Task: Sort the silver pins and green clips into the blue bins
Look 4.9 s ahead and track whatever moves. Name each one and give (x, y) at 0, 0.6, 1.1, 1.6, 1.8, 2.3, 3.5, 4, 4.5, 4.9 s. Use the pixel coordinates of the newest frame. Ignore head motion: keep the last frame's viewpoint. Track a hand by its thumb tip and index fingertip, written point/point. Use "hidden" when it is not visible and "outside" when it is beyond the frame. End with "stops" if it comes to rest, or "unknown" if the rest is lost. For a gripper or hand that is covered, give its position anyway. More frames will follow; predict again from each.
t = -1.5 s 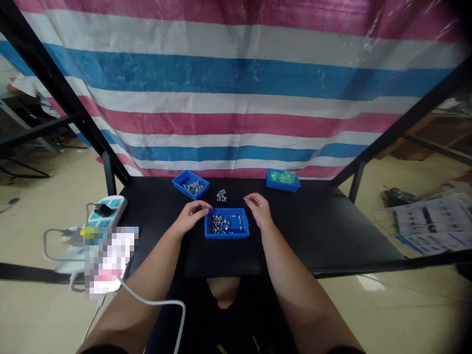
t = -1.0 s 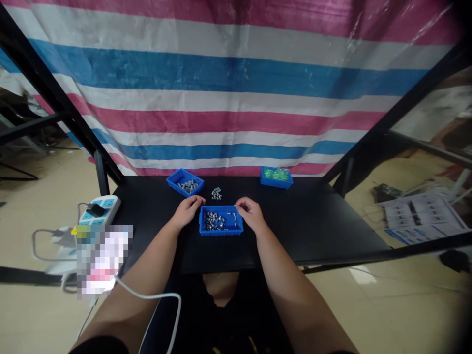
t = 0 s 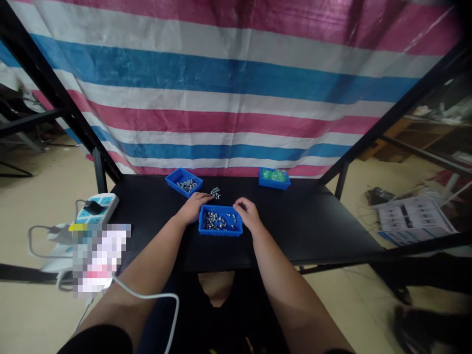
left hand: (209, 206)/(215, 197) (207, 209)/(212, 208) (198, 201)/(198, 201) (204, 206)/(202, 203) (206, 209)/(206, 206) (207, 211)/(205, 206) (208, 209)/(213, 198) (211, 209)/(217, 198) (210, 208)/(216, 203) (200, 206)/(205, 208)
right hand: (234, 205)/(235, 207) (229, 193)/(225, 194) (222, 197)/(220, 196) (225, 196)/(221, 195) (225, 195)/(222, 194) (246, 192)/(245, 192) (241, 204)/(239, 207) (239, 208)/(238, 210) (237, 205)/(237, 205) (232, 190)/(229, 190)

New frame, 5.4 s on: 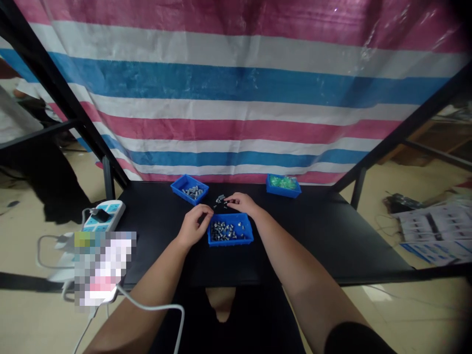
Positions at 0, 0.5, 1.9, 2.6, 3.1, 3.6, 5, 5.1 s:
left hand: (212, 215)/(213, 215) (214, 217)/(215, 217) (209, 216)/(213, 217) (211, 216)/(211, 213) (213, 212)/(212, 212) (218, 203)/(222, 199) (226, 213)/(225, 212) (226, 213)/(225, 211)
right hand: (227, 205)/(225, 200) (233, 201)/(232, 199) (236, 201)/(235, 204) (224, 213)/(223, 208) (235, 199)/(235, 199) (246, 216)/(245, 214) (230, 203)/(225, 203) (230, 204)/(226, 203)

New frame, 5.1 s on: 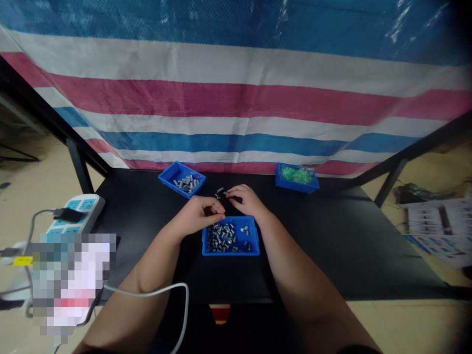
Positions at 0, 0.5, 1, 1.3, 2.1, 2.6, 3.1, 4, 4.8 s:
left hand: (225, 218)/(224, 214) (223, 202)/(222, 194) (198, 186)/(199, 183) (196, 188)/(197, 186) (207, 198)/(217, 190) (205, 203)/(212, 201) (203, 195)/(207, 192) (198, 195)/(196, 187) (211, 199)/(219, 197)
right hand: (231, 199)/(225, 198) (227, 199)/(228, 196) (222, 204)/(215, 200) (223, 204)/(215, 202) (230, 197)/(227, 197) (232, 198)/(229, 198) (234, 198)/(227, 196) (244, 199)/(241, 198) (247, 228)/(243, 229)

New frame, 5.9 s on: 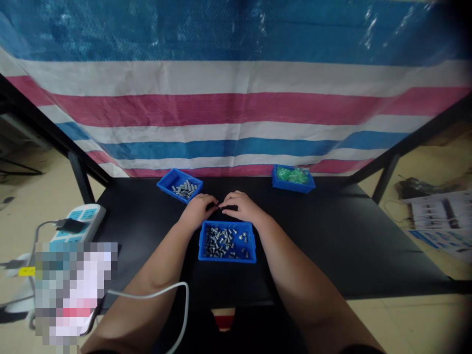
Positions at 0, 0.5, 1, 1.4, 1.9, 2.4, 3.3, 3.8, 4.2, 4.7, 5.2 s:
blue plastic bin: (227, 242) (227, 242) (227, 242) (227, 242) (227, 242) (227, 242) (255, 194) (253, 191) (253, 189) (252, 189) (250, 187)
blue plastic bin: (180, 186) (180, 186) (180, 186) (180, 186) (180, 186) (182, 185) (186, 187) (198, 185) (209, 186) (212, 183) (212, 182)
long silver pin: (215, 203) (198, 190) hidden hidden hidden hidden hidden hidden hidden hidden hidden
short silver pin: (221, 207) (224, 208) (223, 207) (229, 205) (240, 232) hidden hidden hidden hidden hidden hidden
left hand: (216, 207)/(218, 205) (198, 195)/(199, 192) (189, 195)/(188, 194) (189, 195)/(191, 195) (185, 195)/(190, 191) (183, 195)/(165, 178) (181, 190)/(164, 183) (194, 191)/(178, 178) (209, 201)/(194, 179) (213, 202)/(197, 177) (213, 200)/(196, 177)
right hand: (223, 212)/(219, 207) (224, 210)/(224, 209) (225, 211)/(223, 208) (231, 206)/(229, 207) (242, 235)/(239, 232) (240, 238)/(235, 235) (272, 186)/(274, 186) (271, 183)/(273, 182) stops

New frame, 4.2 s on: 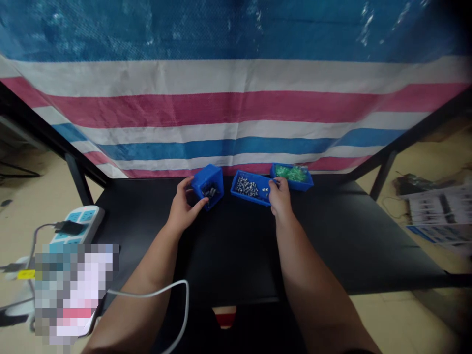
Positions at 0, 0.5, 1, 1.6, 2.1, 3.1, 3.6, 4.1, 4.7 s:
blue plastic bin: (251, 188) (251, 187) (248, 185) (242, 188) (239, 189) (242, 188) (253, 185) (250, 186) (235, 192)
blue plastic bin: (208, 186) (210, 183) (210, 181) (193, 180) (194, 180) (195, 179) (218, 187) (202, 177) (188, 177)
left hand: (207, 201)/(192, 179) (212, 201)/(195, 177) (211, 200)/(195, 177) (197, 188)/(175, 175) (198, 189)/(175, 175) (198, 191)/(177, 174) (214, 207)/(201, 187) (204, 196)/(183, 180) (195, 191)/(172, 182)
right hand: (271, 180)/(272, 179) (272, 179)/(273, 179) (270, 179)/(271, 179) (260, 183)/(261, 177) (257, 186)/(259, 182) (259, 185)/(261, 181) (271, 178)/(274, 174) (271, 180)/(273, 175) (253, 194)/(254, 189)

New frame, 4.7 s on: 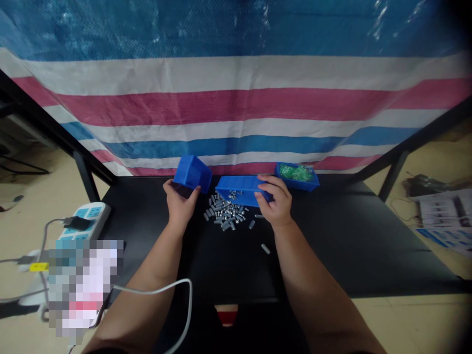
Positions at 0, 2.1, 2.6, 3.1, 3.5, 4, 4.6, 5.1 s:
blue plastic bin: (239, 191) (255, 183) (250, 178) (246, 180) (234, 179) stops
blue plastic bin: (192, 175) (179, 191) (186, 189) (190, 181) (193, 181) (193, 180) stops
left hand: (199, 189)/(176, 180) (169, 190)/(158, 181) (172, 189)/(171, 184) (183, 190)/(181, 187) (189, 189)/(185, 186) (190, 189)/(186, 184) stops
right hand: (257, 193)/(258, 188) (278, 176)/(282, 178) (263, 179)/(270, 180) (260, 182)/(265, 177) (249, 183)/(253, 176) (251, 183)/(251, 175) stops

